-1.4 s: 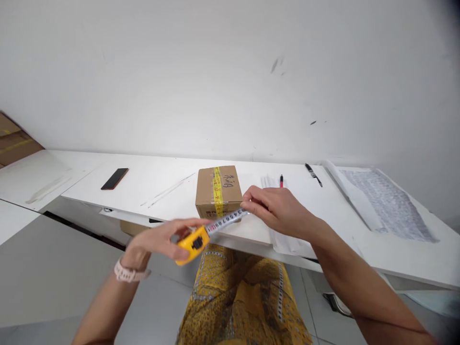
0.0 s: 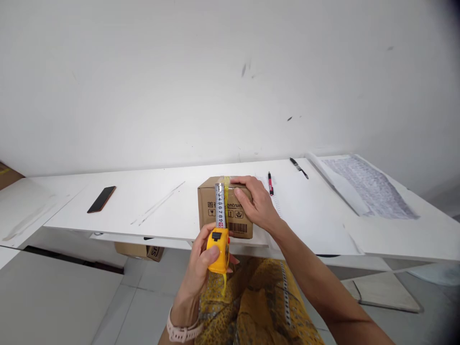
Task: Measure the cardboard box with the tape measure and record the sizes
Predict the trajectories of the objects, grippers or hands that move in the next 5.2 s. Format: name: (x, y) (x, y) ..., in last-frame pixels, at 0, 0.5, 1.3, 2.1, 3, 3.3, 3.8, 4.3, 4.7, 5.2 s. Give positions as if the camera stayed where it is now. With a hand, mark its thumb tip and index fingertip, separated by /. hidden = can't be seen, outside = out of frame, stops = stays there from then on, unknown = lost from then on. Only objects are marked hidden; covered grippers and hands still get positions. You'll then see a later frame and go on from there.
yellow tape measure: (218, 250) (220, 243) (221, 250) (232, 303) (208, 177) (209, 175) (204, 178) stops
small cardboard box with yellow tape: (224, 207) (224, 204) (226, 192) (212, 187) stops
red and black pen: (270, 183) (270, 183) (270, 183) (270, 183) (270, 183) (270, 183) (270, 183) (271, 181) (296, 163) (296, 171)
left hand: (220, 247)/(224, 227) (223, 240)/(225, 223) (224, 249)/(227, 230) (231, 323)/(233, 276) (217, 182)/(205, 163) (219, 178)/(207, 163) (273, 196)/(281, 189) (289, 204)/(268, 183) (290, 205)/(272, 184) unknown
right hand: (238, 191)/(230, 183) (238, 185)/(220, 179) (238, 169)/(223, 167) (266, 206)/(252, 202) (275, 242)/(273, 228) (268, 248)/(262, 230) (270, 247)/(262, 232) (277, 172)/(270, 172) (286, 165)/(285, 167) (281, 172)/(287, 175)

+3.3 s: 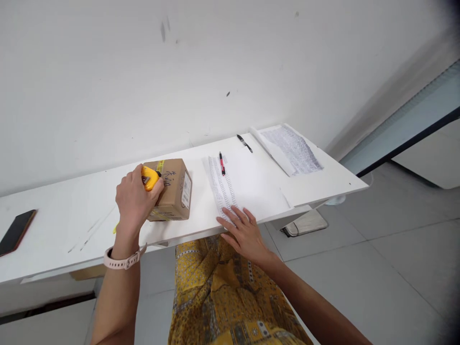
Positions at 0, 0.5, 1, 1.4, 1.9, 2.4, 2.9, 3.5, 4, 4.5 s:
red and black pen: (222, 164) (222, 164) (222, 166) (238, 143) (238, 149) (238, 148) (236, 149) (234, 147) stops
left hand: (159, 180)/(143, 165) (222, 182)/(229, 173) (238, 186)/(219, 169) (239, 186)/(222, 169) unknown
right hand: (224, 234)/(217, 219) (227, 233)/(217, 220) (224, 157)/(218, 158) (230, 148)/(230, 151) (227, 156)/(232, 158) stops

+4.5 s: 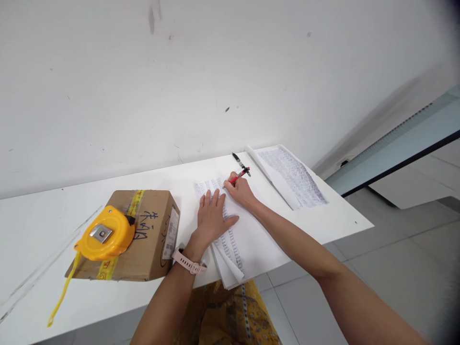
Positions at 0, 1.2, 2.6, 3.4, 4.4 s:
yellow tape measure: (105, 235) (105, 235) (105, 235) outside outside
red and black pen: (238, 176) (239, 176) (207, 204) stops
left hand: (237, 216)/(223, 195) (237, 216)/(223, 195) (197, 263)/(193, 248) outside/(130, 327) outside
right hand: (226, 183)/(232, 185) (227, 183)/(232, 185) (235, 185)/(225, 172) (204, 338)/(165, 324) (141, 187)/(152, 197)

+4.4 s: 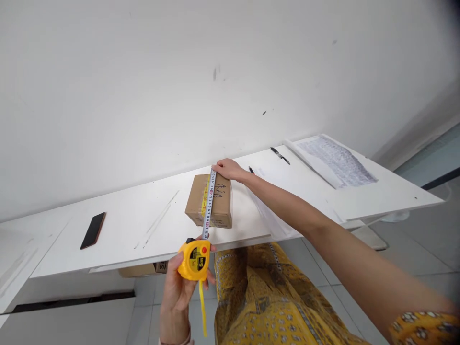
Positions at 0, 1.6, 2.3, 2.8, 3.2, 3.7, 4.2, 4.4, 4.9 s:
yellow tape measure: (195, 260) (175, 203) (195, 238) (196, 243) (202, 244) (203, 242) stops
small cardboard box with yellow tape: (210, 200) (210, 200) (218, 203) stops
right hand: (213, 167)/(220, 172) (246, 207)/(249, 209) (238, 186)/(237, 190) stops

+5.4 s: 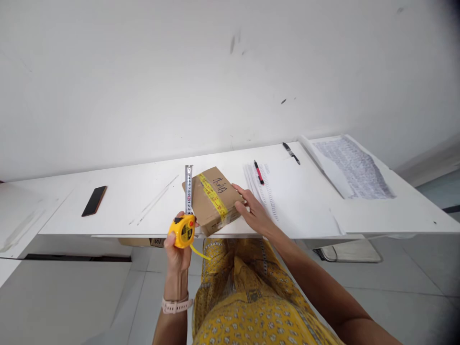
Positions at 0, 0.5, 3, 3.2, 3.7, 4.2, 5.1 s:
yellow tape measure: (183, 231) (176, 238) (184, 180) (189, 168) stops
small cardboard box with yellow tape: (213, 200) (201, 194) (195, 182) stops
red and black pen: (259, 172) (259, 172) (259, 172) (257, 163) (282, 154) (285, 156) (288, 159)
left hand: (172, 231)/(181, 215) (173, 247)/(172, 216) (202, 184)/(181, 156) (200, 169)/(188, 151) (267, 175)/(277, 175) (279, 197)/(274, 177) (281, 199)/(274, 177)
right hand: (237, 200)/(232, 185) (208, 168)/(207, 175) (270, 160)/(269, 161) (255, 166)/(255, 161) (276, 151)/(277, 151) (275, 155)/(271, 161) (273, 163)/(279, 166)

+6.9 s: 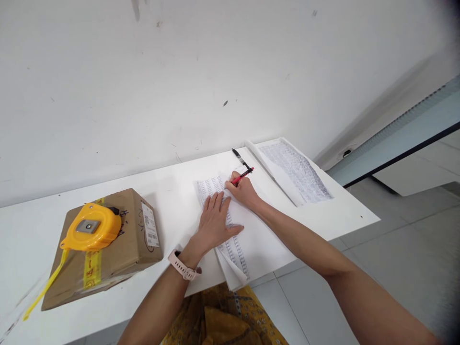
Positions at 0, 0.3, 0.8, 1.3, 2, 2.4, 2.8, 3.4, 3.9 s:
yellow tape measure: (92, 228) (92, 228) (92, 228) (92, 228) (92, 228) (78, 262) outside outside outside
red and black pen: (240, 177) (240, 177) (241, 177) (242, 176) (221, 204) stops
left hand: (241, 227)/(230, 199) (242, 227)/(231, 199) (241, 227)/(231, 199) (242, 227)/(231, 199) (132, 252)/(108, 238) (69, 297)/(37, 253) unknown
right hand: (228, 183)/(234, 186) (228, 183)/(234, 185) (228, 183)/(235, 185) (229, 183)/(235, 185) (234, 186)/(221, 176) (229, 182)/(220, 173) outside (63, 221)/(77, 218) (90, 221)/(98, 220)

